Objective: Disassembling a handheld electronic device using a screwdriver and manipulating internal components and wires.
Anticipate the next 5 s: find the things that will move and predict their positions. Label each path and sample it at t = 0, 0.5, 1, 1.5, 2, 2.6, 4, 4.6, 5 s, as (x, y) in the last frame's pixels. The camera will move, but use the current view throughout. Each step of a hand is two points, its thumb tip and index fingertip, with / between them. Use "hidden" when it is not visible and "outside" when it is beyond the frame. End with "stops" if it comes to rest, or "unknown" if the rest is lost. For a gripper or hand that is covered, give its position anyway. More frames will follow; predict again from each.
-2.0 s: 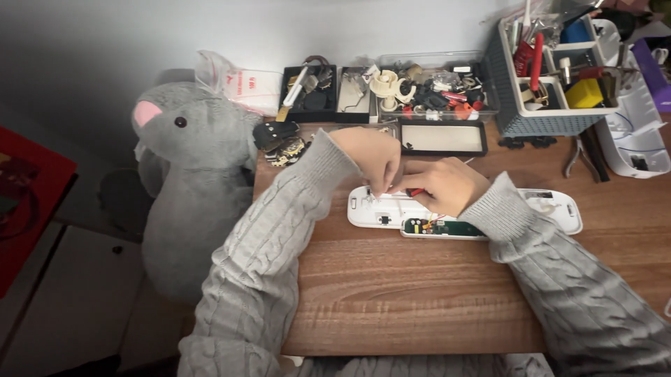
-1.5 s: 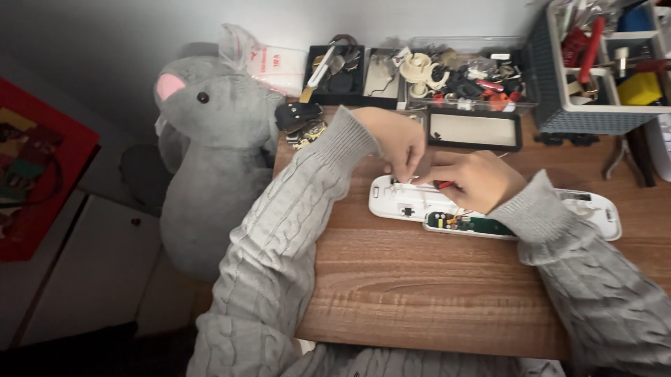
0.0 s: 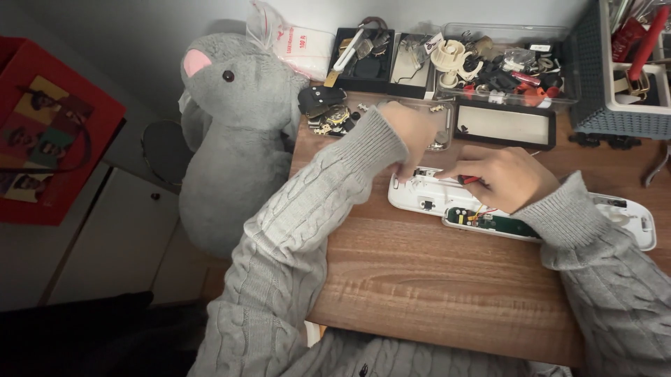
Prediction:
red-handled screwdriver: (470, 179) (468, 180) (468, 180) (468, 180) (469, 173) (455, 167) (458, 180) stops
opened white electronic device with circuit board: (514, 214) (517, 216) (520, 215) (515, 215) (516, 212) (521, 213) (529, 215) stops
left hand: (397, 183)/(412, 154) (398, 170)/(403, 164) (400, 171)/(407, 164) (395, 171)/(402, 154) (399, 168)/(401, 171) (395, 190)/(410, 183) (391, 211)/(395, 212) (396, 213)/(401, 216) (433, 198)/(414, 198)
right hand: (471, 181)/(441, 179) (466, 184)/(446, 183) (465, 185)/(448, 182) (471, 179)/(441, 179) (447, 182)/(430, 161) (432, 183)/(432, 173) (435, 199)/(439, 193) (434, 199)/(446, 195) (442, 199)/(434, 187)

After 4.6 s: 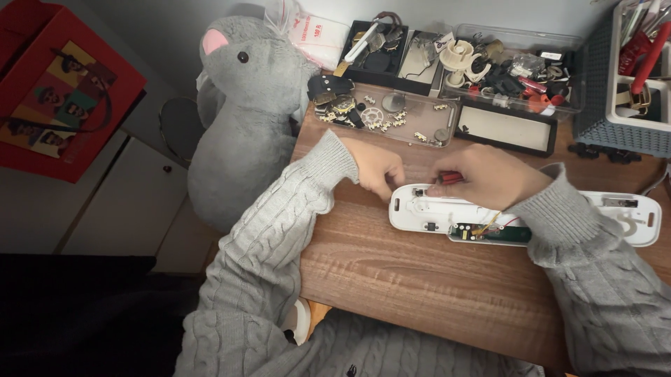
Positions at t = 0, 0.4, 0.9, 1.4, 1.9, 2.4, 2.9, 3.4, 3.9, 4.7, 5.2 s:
red-handled screwdriver: (451, 177) (452, 174) (454, 170) (462, 145) (437, 134) (450, 125) (434, 134) (435, 139) (439, 135) (434, 137) (442, 132)
opened white electronic device with circuit board: (516, 218) (518, 215) (516, 214) (518, 214) (505, 215) stops
left hand: (388, 202)/(392, 206) (423, 190)/(406, 190) (422, 199)/(416, 185) (421, 199)/(424, 186) (422, 203)/(427, 190) (422, 201)/(431, 187) stops
right hand: (424, 191)/(437, 189) (432, 193)/(427, 182) (434, 188)/(426, 183) (440, 153)/(434, 147) (440, 127)/(431, 115) (459, 109)/(449, 88) (441, 124)/(430, 106) (442, 128)/(432, 115) (444, 122)/(435, 112) (441, 128)/(430, 117) (453, 117)/(445, 102)

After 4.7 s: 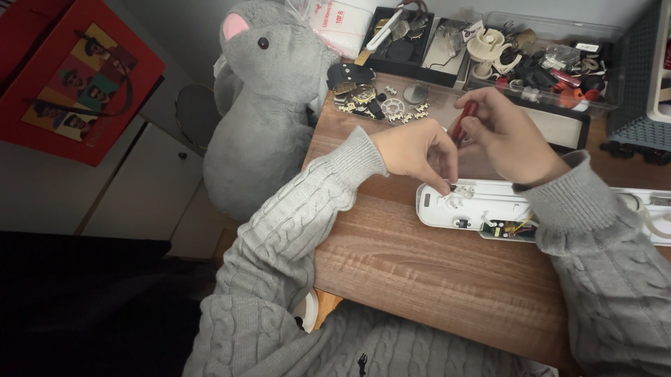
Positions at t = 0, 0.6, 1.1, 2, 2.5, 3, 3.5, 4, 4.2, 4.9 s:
red-handled screwdriver: (459, 131) (468, 126) (551, 80) (545, 95) (529, 96) (539, 91) (507, 123) (520, 130) (519, 140) (484, 159)
opened white electronic device with circuit board: (529, 212) (531, 211) (547, 207) stops
left hand: (449, 196)/(452, 186) (449, 196)/(451, 184) (443, 189)/(444, 180) (441, 185)/(437, 176) (466, 173)/(479, 147) (475, 151)/(481, 134) (474, 130)/(475, 114) (479, 139)/(488, 111) (471, 151)/(481, 143) (437, 170)/(442, 174)
right hand: (467, 122)/(456, 109) (481, 111)/(473, 95) (594, 46)/(600, 29) (570, 66)/(570, 47) (553, 68)/(557, 51) (563, 69)/(545, 57) (480, 137)/(476, 128) (492, 142)/(506, 145) (515, 147)/(519, 163) (460, 182)/(465, 176)

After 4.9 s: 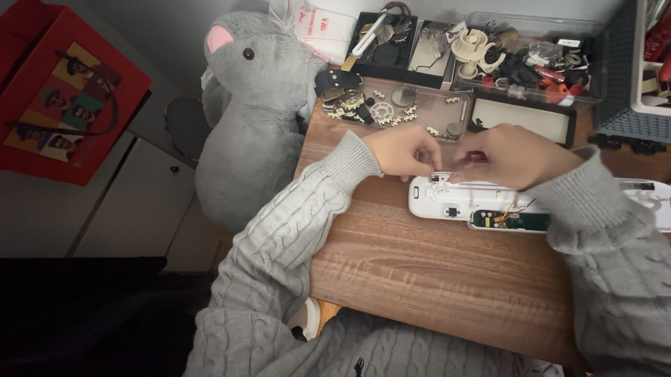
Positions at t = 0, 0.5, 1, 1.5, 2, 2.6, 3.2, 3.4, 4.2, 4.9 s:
red-handled screwdriver: (476, 158) (473, 161) (486, 162) (486, 160) (489, 160) (477, 164) (470, 164) (467, 166) (486, 168) (490, 169)
left hand: (430, 172)/(436, 175) (425, 181)/(426, 185) (438, 182)/(437, 187) (438, 184)/(434, 188) (441, 182)/(437, 185) (440, 180)/(438, 178) (438, 190)/(436, 181) stops
right hand: (454, 182)/(458, 175) (454, 180)/(446, 169) (458, 182)/(461, 184) (463, 180)/(454, 174) (470, 181)/(464, 180) (461, 183)/(452, 181) (451, 183)/(443, 182) (449, 184)/(445, 183) (440, 184)/(445, 183) (440, 187)/(443, 180)

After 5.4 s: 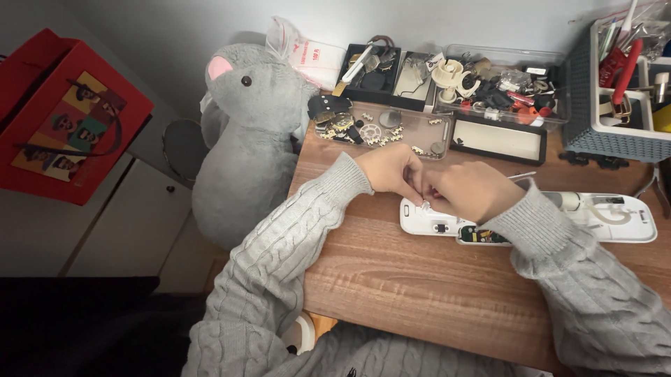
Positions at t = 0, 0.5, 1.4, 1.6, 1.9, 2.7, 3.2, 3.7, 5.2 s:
opened white electronic device with circuit board: (527, 218) (528, 218) (519, 218) (520, 219) (521, 219) (519, 219) (519, 219) (521, 218) (514, 219)
left hand: (423, 208)/(423, 194) (422, 207)/(424, 195) (422, 206)/(421, 198) (422, 208)/(415, 197) (422, 208)/(422, 196) (420, 207)/(419, 195) (419, 209)/(418, 195) (418, 210)/(418, 194) (417, 193)/(418, 191)
right hand: (429, 202)/(436, 199) (430, 202)/(438, 196) (436, 200)/(424, 196) (430, 203)/(422, 197) (429, 200)/(438, 200) (431, 199)/(433, 194) (429, 202)/(435, 196) (436, 198)/(442, 195) (444, 197)/(440, 195)

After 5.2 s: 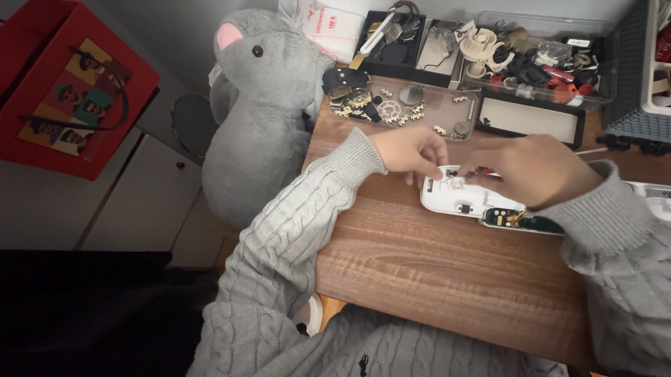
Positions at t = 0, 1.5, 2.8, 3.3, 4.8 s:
red-handled screwdriver: (499, 169) (501, 163) (497, 163) (505, 148) (505, 161)
left hand: (439, 177)/(440, 174) (448, 169)/(448, 160) (452, 169)/(448, 159) (450, 173)/(449, 163) (451, 170)/(452, 169)
right hand: (468, 182)/(463, 179) (480, 171)/(464, 166) (450, 169)/(454, 155) (469, 151)/(466, 149) (475, 163)/(478, 158)

